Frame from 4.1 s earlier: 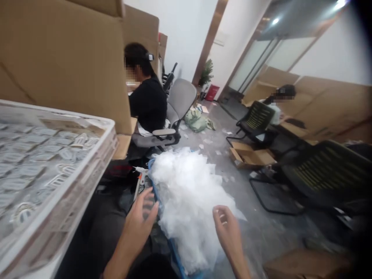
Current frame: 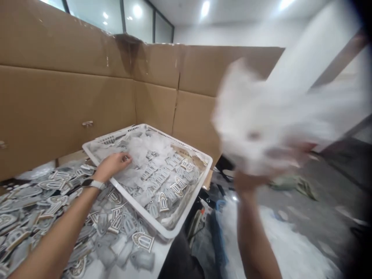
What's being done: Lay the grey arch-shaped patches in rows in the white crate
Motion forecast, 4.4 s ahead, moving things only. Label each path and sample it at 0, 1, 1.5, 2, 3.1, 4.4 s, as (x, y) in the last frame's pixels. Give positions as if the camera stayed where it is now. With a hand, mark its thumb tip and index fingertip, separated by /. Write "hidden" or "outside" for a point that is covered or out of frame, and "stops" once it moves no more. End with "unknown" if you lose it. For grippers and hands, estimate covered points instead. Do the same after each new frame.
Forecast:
bunch of thin white translucent sheets: hidden (170, 166) (163, 159) (150, 154) (166, 157) (151, 160)
left hand: (132, 159)/(131, 160) (168, 170)/(166, 157) (162, 154)/(158, 149) unknown

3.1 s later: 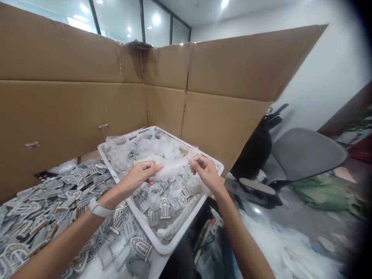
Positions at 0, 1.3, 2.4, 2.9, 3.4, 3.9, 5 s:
bunch of thin white translucent sheets: (166, 163) (152, 163) (153, 159) (161, 161) (165, 154) (166, 155) (162, 166)
left hand: (164, 164)/(149, 173) (151, 198)/(155, 197) (154, 180)/(156, 174) (158, 181)/(163, 173) (167, 160)/(165, 163) (164, 154)/(165, 152) (164, 163)/(163, 160)
right hand: (189, 159)/(191, 167) (175, 191)/(171, 179) (156, 181)/(155, 170) (181, 162)/(174, 160) (176, 160)/(172, 160) (174, 151)/(172, 152) (170, 159)/(174, 156)

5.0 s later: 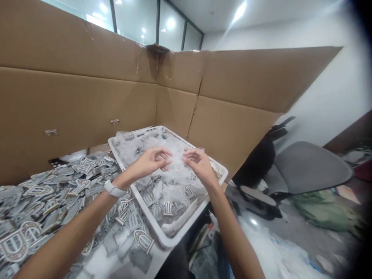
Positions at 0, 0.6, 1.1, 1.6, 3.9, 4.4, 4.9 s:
bunch of thin white translucent sheets: (173, 164) (164, 160) (165, 162) (165, 155) (164, 162) (165, 155) (160, 161)
left hand: (174, 161)/(173, 159) (142, 165)/(144, 162) (154, 173)/(154, 172) (148, 144)/(153, 145) (152, 145)/(151, 142) (157, 143)/(155, 139) (138, 140)/(139, 135)
right hand: (181, 158)/(184, 156) (179, 173)/(178, 177) (163, 156)/(164, 150) (170, 146)/(165, 143) (166, 171)/(165, 170) (160, 138)/(161, 145) (148, 140)/(155, 144)

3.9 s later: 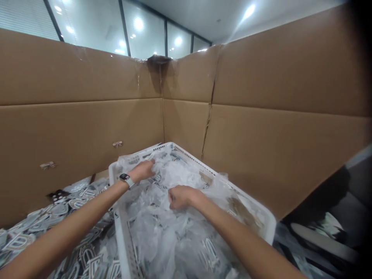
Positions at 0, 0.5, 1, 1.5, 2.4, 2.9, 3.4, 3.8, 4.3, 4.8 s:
bunch of thin white translucent sheets: (171, 194) (171, 190) (160, 193) (157, 192) (158, 187) (164, 186) (168, 190) (173, 201) (172, 204) (156, 262)
left hand: (156, 170)/(157, 166) (156, 175)/(156, 167) (137, 167)/(139, 160) (143, 177)/(151, 175) (140, 169)/(146, 167) (157, 169)/(162, 164) (158, 171)/(162, 167) (172, 174)/(174, 165) (165, 179)/(167, 172) (193, 211)/(199, 194)
right hand: (175, 208)/(173, 205) (162, 167)/(164, 175) (151, 164)/(160, 169) (156, 164)/(155, 158) (168, 160)/(166, 157) (163, 163)/(165, 157) (165, 156)/(166, 149) (177, 184)/(179, 173) (179, 178)/(178, 170) (214, 222)/(211, 202)

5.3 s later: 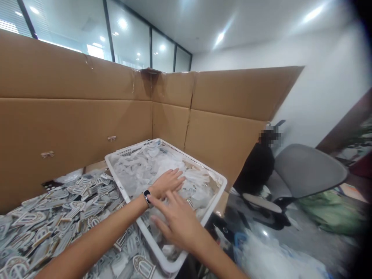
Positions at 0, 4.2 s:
left hand: (182, 183)/(184, 181) (195, 174)/(192, 169)
right hand: (155, 217)/(150, 196) (290, 251)/(296, 248)

